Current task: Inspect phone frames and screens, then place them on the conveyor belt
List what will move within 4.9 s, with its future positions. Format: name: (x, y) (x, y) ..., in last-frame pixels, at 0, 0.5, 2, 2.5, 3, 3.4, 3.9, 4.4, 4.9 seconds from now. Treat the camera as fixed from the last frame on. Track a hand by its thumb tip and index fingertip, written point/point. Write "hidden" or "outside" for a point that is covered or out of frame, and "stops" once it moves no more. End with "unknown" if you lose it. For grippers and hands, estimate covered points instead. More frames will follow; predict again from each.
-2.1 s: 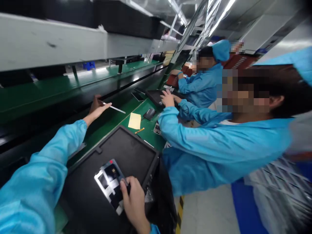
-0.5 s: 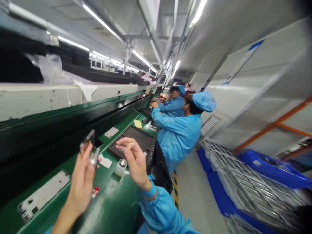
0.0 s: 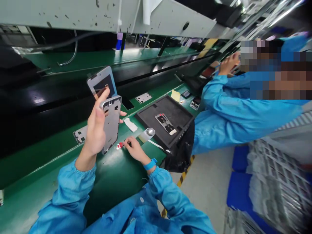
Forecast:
phone screen panel: (102, 86) (142, 117) (144, 135) (132, 131) (122, 125) (138, 149) (139, 148) (121, 130) (117, 124)
silver phone frame: (112, 124) (124, 145) (118, 125) (126, 128) (120, 127) (138, 149) (139, 148) (121, 130) (117, 124)
left hand: (95, 105)/(109, 89) (119, 110)/(144, 111) (104, 115)/(104, 98) (130, 119)/(122, 107) (114, 105)/(123, 101) (136, 116)/(149, 123) (140, 117)/(141, 120) (107, 100)/(114, 102) (89, 102)/(106, 102)
right hand: (122, 142)/(124, 146) (153, 129)/(140, 134) (147, 163)/(142, 132) (130, 153)/(130, 122) (119, 147)/(120, 121) (159, 122)/(145, 137) (150, 124)/(140, 133) (132, 149)/(134, 158) (122, 150)/(123, 156)

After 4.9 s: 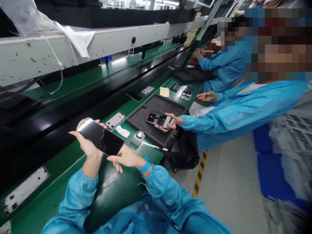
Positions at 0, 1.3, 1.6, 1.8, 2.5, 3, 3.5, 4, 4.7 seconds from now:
phone screen panel: (100, 137) hidden (134, 95) (133, 96) (141, 90) stops
silver phone frame: (100, 137) hidden (134, 95) (133, 96) (141, 90) stops
silver phone frame: (147, 90) (147, 90) (147, 90) (147, 90) (147, 90) (147, 90) (152, 84) (127, 94) (123, 147)
phone screen panel: hidden hidden hidden hidden (158, 125) (149, 131) (149, 131) (149, 127) (146, 117)
stack of phone screens: (160, 121) (163, 117) (170, 116) (172, 115) (173, 113) (163, 110) (161, 110) (160, 111) (130, 126)
right hand: (104, 162)/(112, 166) (160, 121)/(161, 109) (156, 124)/(158, 113) (156, 125)/(158, 112) (171, 126)/(170, 112) (163, 121)/(163, 109) (160, 121)/(162, 112) (155, 123)/(157, 115) (142, 120)/(144, 123)

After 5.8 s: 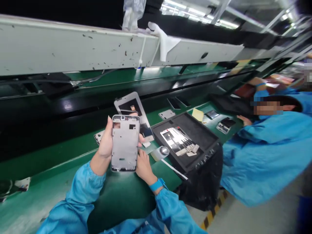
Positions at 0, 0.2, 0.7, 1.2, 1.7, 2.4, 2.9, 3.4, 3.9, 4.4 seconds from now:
silver phone frame: (125, 143) (133, 159) (135, 166) (126, 138) (126, 138) (130, 139) (135, 152) (144, 163) (123, 140) (126, 133)
phone screen panel: (133, 112) (147, 125) (184, 146) (174, 173) (148, 154) (137, 137) (134, 152) (143, 163) (123, 140) (126, 133)
left hand: (109, 114)/(137, 114) (120, 121)/(153, 126) (116, 132)/(149, 128) (100, 112)/(115, 103) (111, 116)/(121, 111) (130, 130)/(128, 118) (125, 122)/(147, 127) (153, 141)/(154, 142) (114, 112)/(123, 115) (105, 115)/(124, 113)
right hand: (129, 158)/(130, 156) (159, 143)/(143, 142) (195, 161)/(161, 148) (164, 183)/(160, 148) (153, 183)/(149, 150) (138, 167)/(142, 134) (162, 144)/(145, 125) (158, 139)/(152, 152) (143, 160)/(143, 173) (139, 162)/(139, 168)

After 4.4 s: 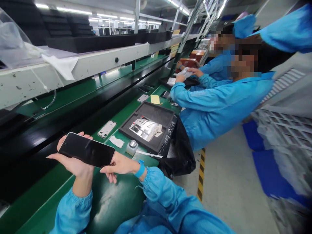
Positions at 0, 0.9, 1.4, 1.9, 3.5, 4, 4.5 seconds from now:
silver phone frame: (87, 150) (130, 102) stops
phone screen panel: (87, 150) (130, 102) stops
silver phone frame: (143, 98) (143, 98) (145, 98) (131, 92) (92, 164) (104, 184) (99, 177)
phone screen panel: hidden (142, 131) hidden hidden (72, 138) (91, 149) (116, 160)
left hand: (42, 149)/(68, 136) (135, 91)/(129, 89) (149, 96)/(144, 90) (136, 82)/(130, 80) (52, 149)/(79, 138) (52, 161)/(89, 150) (18, 172)/(63, 150)
right hand: (96, 174)/(107, 178) (143, 140)/(145, 125) unknown

